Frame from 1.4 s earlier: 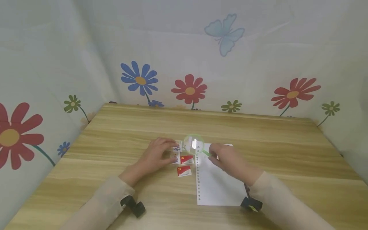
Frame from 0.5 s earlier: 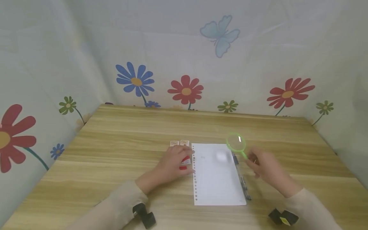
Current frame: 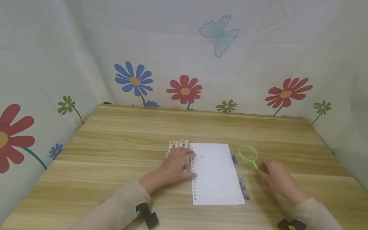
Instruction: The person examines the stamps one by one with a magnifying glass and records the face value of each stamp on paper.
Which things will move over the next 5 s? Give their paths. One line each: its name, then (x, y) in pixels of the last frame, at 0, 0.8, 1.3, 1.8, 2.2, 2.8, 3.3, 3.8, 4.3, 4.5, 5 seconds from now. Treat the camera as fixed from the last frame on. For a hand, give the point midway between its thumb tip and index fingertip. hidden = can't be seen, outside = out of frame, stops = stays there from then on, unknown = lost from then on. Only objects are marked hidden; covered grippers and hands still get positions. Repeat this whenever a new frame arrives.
green magnifying glass: (250, 156) (256, 162) (250, 164) stops
black and clear pen: (239, 175) (239, 175) (239, 175) (239, 175) (239, 175) (240, 176) (241, 175) (237, 160) (235, 152) (231, 150) (244, 133)
right hand: (251, 171) (255, 176) (256, 169) (248, 162) (236, 164) (229, 168) (229, 164) (230, 155) (231, 151) (230, 150) (229, 141)

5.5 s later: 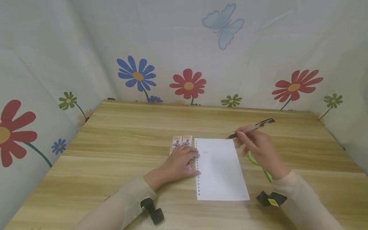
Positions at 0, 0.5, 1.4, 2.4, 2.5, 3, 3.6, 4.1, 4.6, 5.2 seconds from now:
black and clear pen: (250, 128) (240, 136) (236, 145) (237, 146) (237, 146) stops
right hand: (230, 135) (215, 137) (210, 147) (214, 150) (214, 150) (214, 149) stops

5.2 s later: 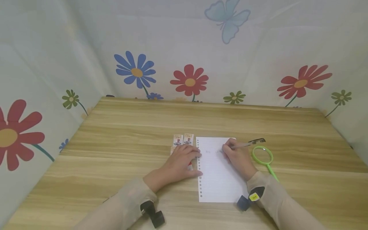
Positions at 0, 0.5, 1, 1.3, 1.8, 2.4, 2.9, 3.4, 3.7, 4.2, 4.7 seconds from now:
black and clear pen: (243, 145) (243, 145) (243, 145) (243, 145) (242, 143) (245, 143) (245, 141) (251, 145) (249, 154) (239, 158) (245, 157)
right hand: (219, 148) (219, 149) (220, 148) (219, 149) (220, 148) (222, 144) (222, 142) (228, 142) (231, 143) (239, 147) (247, 142)

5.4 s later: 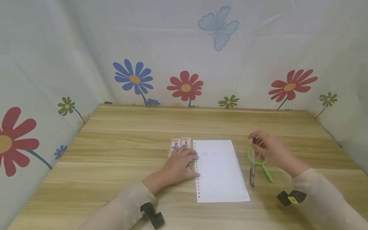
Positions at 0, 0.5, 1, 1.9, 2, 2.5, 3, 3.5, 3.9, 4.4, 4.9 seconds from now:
green magnifying glass: (260, 162) (260, 162) (260, 162) (260, 162) (260, 162) (258, 162) (257, 163) (255, 154) (248, 140) (219, 134) (191, 139)
black and clear pen: (254, 162) (250, 172) (247, 176) stops
right hand: (244, 142) (238, 151) (235, 157) (254, 159) (257, 163) (260, 175) (261, 176) (263, 170) (258, 158) (237, 150) (213, 150)

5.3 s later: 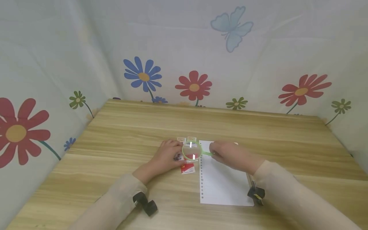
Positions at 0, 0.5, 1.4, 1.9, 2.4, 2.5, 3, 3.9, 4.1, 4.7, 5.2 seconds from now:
green magnifying glass: (195, 151) (193, 156) (193, 157) (196, 154) (216, 138) (220, 138) (245, 140) (267, 156) (269, 160) (266, 168) (265, 169)
left hand: (182, 156) (182, 156) (182, 156) (183, 155) (193, 157) (194, 157) (197, 159) (199, 160) (199, 160) stops
right hand: (208, 155) (208, 157) (208, 158) (210, 155) (227, 150) (231, 150) (250, 156) (268, 173) (270, 176) (268, 182) (267, 184)

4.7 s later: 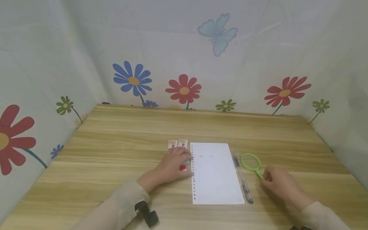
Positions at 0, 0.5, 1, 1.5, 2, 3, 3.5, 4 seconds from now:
black and clear pen: (242, 178) (242, 178) (242, 178) (242, 178) (241, 179) (244, 169) (234, 154) (232, 150)
right hand: (257, 180) (257, 182) (255, 172) (241, 166) (233, 168) (232, 162) (229, 153) (228, 148)

